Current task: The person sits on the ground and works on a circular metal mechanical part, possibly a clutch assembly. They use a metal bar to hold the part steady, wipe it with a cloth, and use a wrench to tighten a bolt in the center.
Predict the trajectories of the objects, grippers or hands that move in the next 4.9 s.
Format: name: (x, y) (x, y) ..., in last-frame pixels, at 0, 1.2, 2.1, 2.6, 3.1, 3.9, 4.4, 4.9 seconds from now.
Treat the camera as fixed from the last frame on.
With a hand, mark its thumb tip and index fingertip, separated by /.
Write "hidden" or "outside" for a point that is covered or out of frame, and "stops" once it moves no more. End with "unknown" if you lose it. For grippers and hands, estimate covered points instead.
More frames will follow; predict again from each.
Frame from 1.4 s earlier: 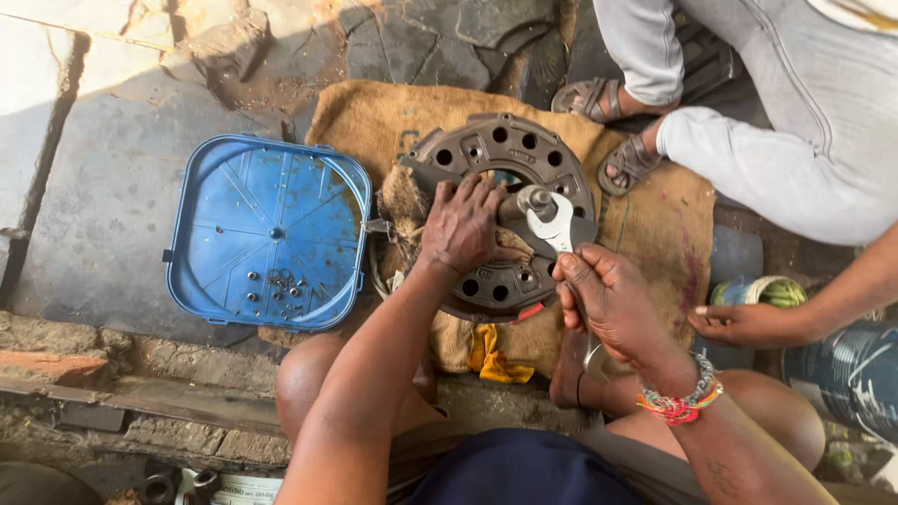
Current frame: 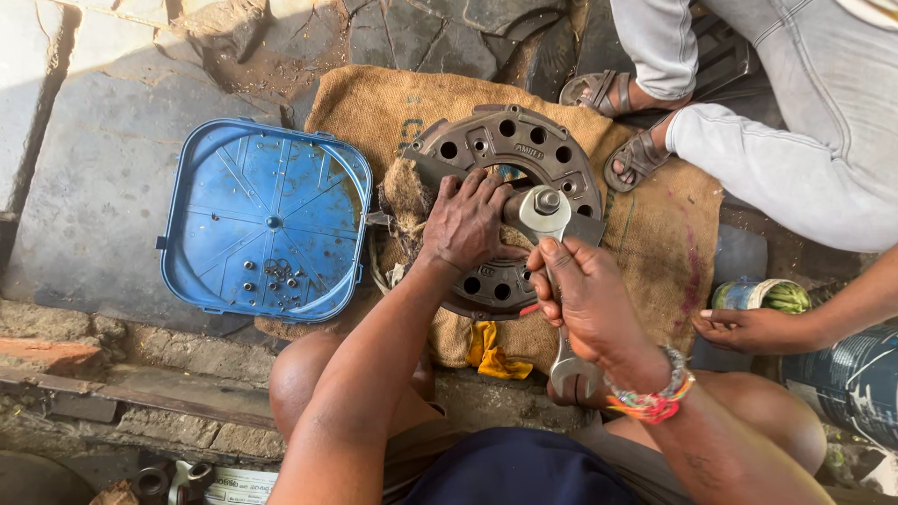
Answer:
silver open-ended wrench: (561, 295) (586, 292) (585, 303) (593, 277) (550, 318) (564, 287) (564, 313) (568, 292)
right hand: (548, 247)/(537, 273) (564, 243)/(557, 264) (588, 260)/(563, 301) (570, 242)/(574, 281) (569, 278)/(536, 309) (568, 240)/(550, 278) (567, 277)/(554, 294) (568, 257)/(560, 296)

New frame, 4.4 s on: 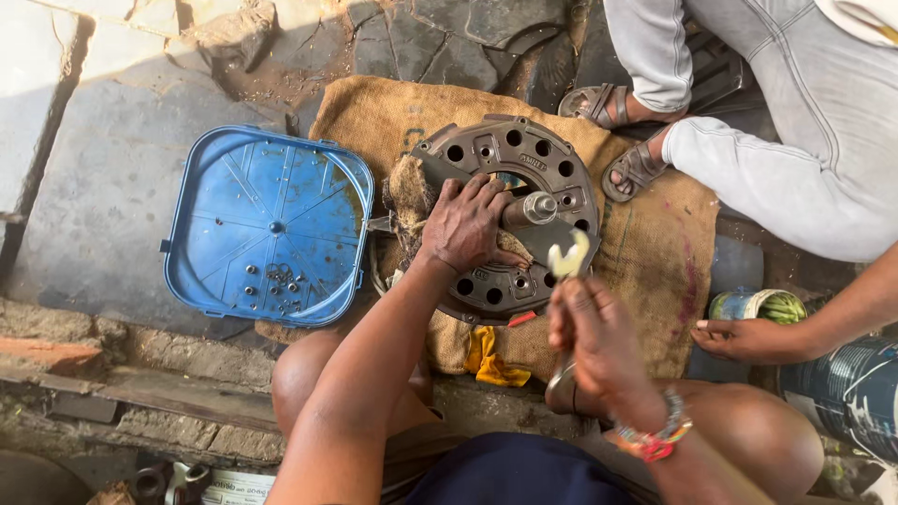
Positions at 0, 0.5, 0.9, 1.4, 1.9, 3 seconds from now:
silver open-ended wrench: (565, 317) (570, 296) (518, 305) (580, 300) (550, 298) (558, 300)
steel hex nut: (540, 208) (547, 222) (533, 228) (542, 217) (537, 223) (546, 222)
right hand: (569, 282)/(556, 299) (570, 261)/(563, 300) (549, 281)/(504, 304) (561, 273)/(562, 289) (557, 257)/(537, 299) (570, 258)/(552, 302)

